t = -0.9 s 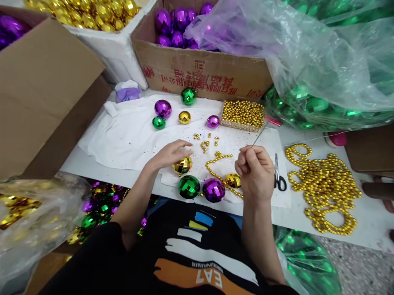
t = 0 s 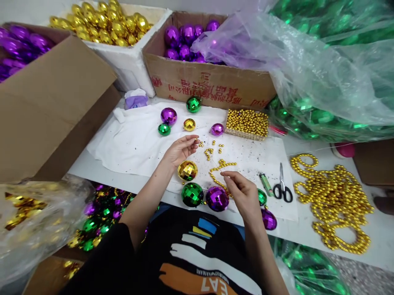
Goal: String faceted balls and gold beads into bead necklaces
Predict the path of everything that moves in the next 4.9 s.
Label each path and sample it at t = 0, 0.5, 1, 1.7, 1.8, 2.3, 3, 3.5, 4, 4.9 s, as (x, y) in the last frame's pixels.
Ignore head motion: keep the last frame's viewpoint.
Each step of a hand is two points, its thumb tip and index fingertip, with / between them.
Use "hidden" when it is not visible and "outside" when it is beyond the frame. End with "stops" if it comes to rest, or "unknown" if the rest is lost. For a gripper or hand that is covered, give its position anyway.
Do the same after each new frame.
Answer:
long beading needle: (209, 158) (207, 161) (207, 162) (206, 149) (203, 153) (214, 142) (231, 152) (226, 150) (228, 151) (219, 151)
small gold bead: (197, 142) (194, 143) (194, 143) (205, 142) hidden hidden hidden hidden hidden hidden
left hand: (194, 140)/(196, 136) (192, 143)/(192, 140) (192, 143)/(192, 140) (207, 144)/(206, 148) (201, 146)/(199, 149) (187, 127)/(186, 120) (190, 126)/(190, 117) (192, 127)/(188, 116) (190, 122)/(187, 111) (196, 96)/(191, 97)
right hand: (224, 176)/(220, 175) (222, 180)/(218, 180) (222, 181)/(217, 180) (212, 162)/(206, 162) (210, 165)/(206, 168) (229, 170)/(225, 170) (238, 172)/(235, 173) (235, 173)/(231, 174) (234, 173)/(231, 175) (230, 175)/(225, 176)

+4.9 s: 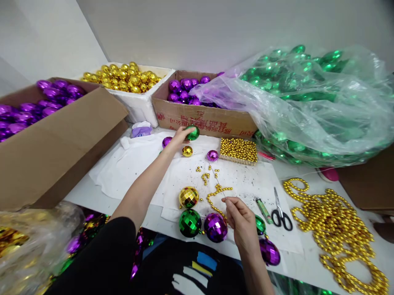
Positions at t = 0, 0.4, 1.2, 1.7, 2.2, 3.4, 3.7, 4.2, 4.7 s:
long beading needle: (215, 177) (205, 180) (204, 181) (198, 183) (198, 184) (206, 193) (207, 193) (207, 193) (210, 196)
large green faceted ball: (192, 133) (188, 151) (188, 153) (183, 155) (184, 156) (195, 171) stops
left hand: (195, 129)/(190, 129) (180, 142)/(193, 148) (178, 146)/(189, 149) (173, 148)/(183, 149) (173, 151)/(186, 152) (188, 168)/(193, 164) (188, 168)/(192, 165) (184, 161)/(199, 164) (183, 163)/(199, 167)
right hand: (226, 200)/(222, 201) (217, 204)/(213, 201) (217, 206)/(212, 205) (211, 209)/(205, 207) (211, 210)/(206, 208) (214, 208)/(208, 205) (214, 207)/(209, 203) (218, 207)/(209, 203) (224, 211)/(212, 204)

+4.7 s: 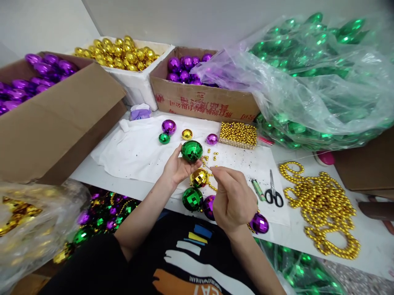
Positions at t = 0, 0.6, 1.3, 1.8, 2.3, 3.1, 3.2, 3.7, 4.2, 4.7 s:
long beading needle: (207, 166) (202, 159) (200, 158) (200, 160) (201, 159) (200, 159) (200, 159) (189, 144) (208, 117) (289, 91)
large green faceted ball: (191, 152) (192, 152) (192, 153) (192, 152) (191, 152) (192, 152) (193, 152) (196, 152) (205, 175) (210, 171)
left hand: (182, 144)/(198, 148) (183, 146)/(198, 148) (183, 146)/(196, 148) (182, 146)/(197, 148) (182, 146)/(197, 147) (183, 146)/(198, 148) (183, 147)/(198, 148) (185, 142)/(192, 139) (202, 115)/(217, 107) (214, 187)/(220, 163)
right hand: (219, 179)/(208, 171) (213, 167)/(202, 162) (206, 161)/(199, 160) (208, 166)/(199, 161) (208, 167)/(200, 161) (205, 165)/(198, 159) (205, 164)/(198, 158) (207, 166)/(202, 165) (213, 155)/(208, 152) (268, 122)/(256, 126)

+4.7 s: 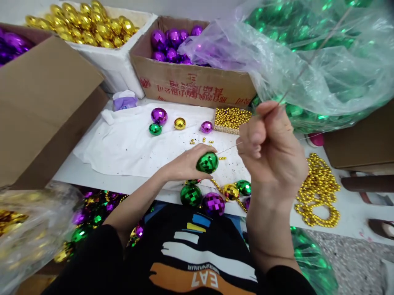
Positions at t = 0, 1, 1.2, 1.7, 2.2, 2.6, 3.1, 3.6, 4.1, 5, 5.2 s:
long beading needle: (314, 56) (314, 93) (247, 100) (218, 139) (207, 143) (200, 151) (201, 149) (211, 139) (202, 159) (216, 139) (210, 146)
large green faceted ball: (207, 162) (186, 161) (176, 160) (180, 164) stops
large purple faceted ball: (159, 116) (159, 116) (159, 116) (159, 116) (159, 116) (159, 116) (159, 116) (160, 116) (166, 124) (181, 142) (178, 142)
left hand: (211, 178)/(217, 153) (193, 171)/(196, 157) (182, 170)/(182, 158) (192, 142)/(195, 142) (191, 134)/(191, 133) (182, 137)/(184, 133) (191, 142)/(194, 140) (168, 106)/(160, 106) unknown
right hand: (280, 102)/(263, 109) (272, 111)/(264, 117) (239, 131)/(231, 134) (220, 155)/(219, 157) (218, 161)/(218, 163) (215, 166)/(214, 165) (212, 164)/(212, 164) (212, 166)/(214, 157) (207, 164)/(206, 160) (243, 147)/(243, 149) (239, 158)/(241, 158)

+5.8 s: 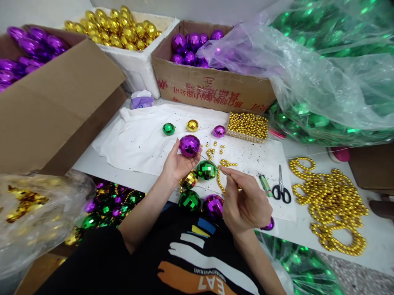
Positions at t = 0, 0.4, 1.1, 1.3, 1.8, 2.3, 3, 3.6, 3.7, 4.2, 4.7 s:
long beading needle: (209, 161) (207, 161) (201, 153) (198, 153) (191, 149) (213, 116) (215, 150) (209, 154) (209, 154) (212, 144) (223, 138)
large purple faceted ball: (190, 147) (189, 147) (190, 147) (190, 147) (191, 149) (216, 166) (225, 176) stops
small gold bead: hidden hidden hidden hidden hidden hidden (202, 138) (197, 137) (196, 137) (212, 141) (220, 132)
left hand: (178, 139)/(195, 143) (179, 140)/(194, 142) (180, 141)/(197, 144) (181, 141)/(197, 143) (179, 135)/(192, 137) (216, 113)/(237, 118) (202, 139)/(204, 139) (195, 136)/(197, 136) (195, 136)/(197, 136) (215, 141)/(212, 143) (222, 131)/(218, 133)
right hand: (225, 179)/(229, 174) (218, 178)/(220, 173) (204, 161)/(196, 154) (201, 160)/(194, 154) (204, 160)/(199, 164) (219, 151)/(214, 148) (227, 165)/(223, 158) (223, 170)/(218, 165) (223, 170)/(218, 165) (221, 154)/(221, 147) (235, 152)/(234, 153)

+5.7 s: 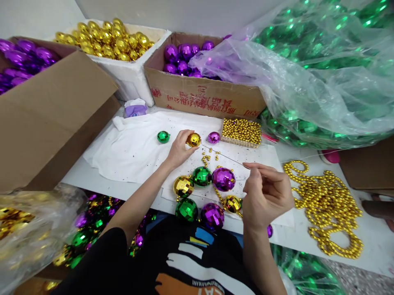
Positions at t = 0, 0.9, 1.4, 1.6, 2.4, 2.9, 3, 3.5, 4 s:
long beading needle: (223, 155) (205, 168) (200, 163) (199, 162) (216, 147) (250, 132) (249, 137) (244, 154) (229, 164)
small gold faceted ball: (194, 140) (189, 153) (191, 155) (192, 155) (221, 151) (251, 178) stops
small gold bead: hidden hidden hidden hidden hidden hidden hidden (210, 155) (206, 144)
left hand: (198, 145)/(195, 131) (194, 158)/(190, 145) (195, 160)/(192, 147) (195, 161)/(192, 147) (211, 139)/(211, 136) (270, 141)/(260, 151) (268, 139)/(260, 149) (209, 158)/(211, 157) (203, 144)/(205, 142)
right hand: (252, 168)/(252, 176) (216, 177)/(213, 182) (205, 167)/(201, 173) (204, 166)/(199, 171) (234, 157)/(233, 161) (254, 164)/(250, 159) (255, 164)/(251, 164) (257, 170)/(255, 172) (248, 176)/(244, 178)

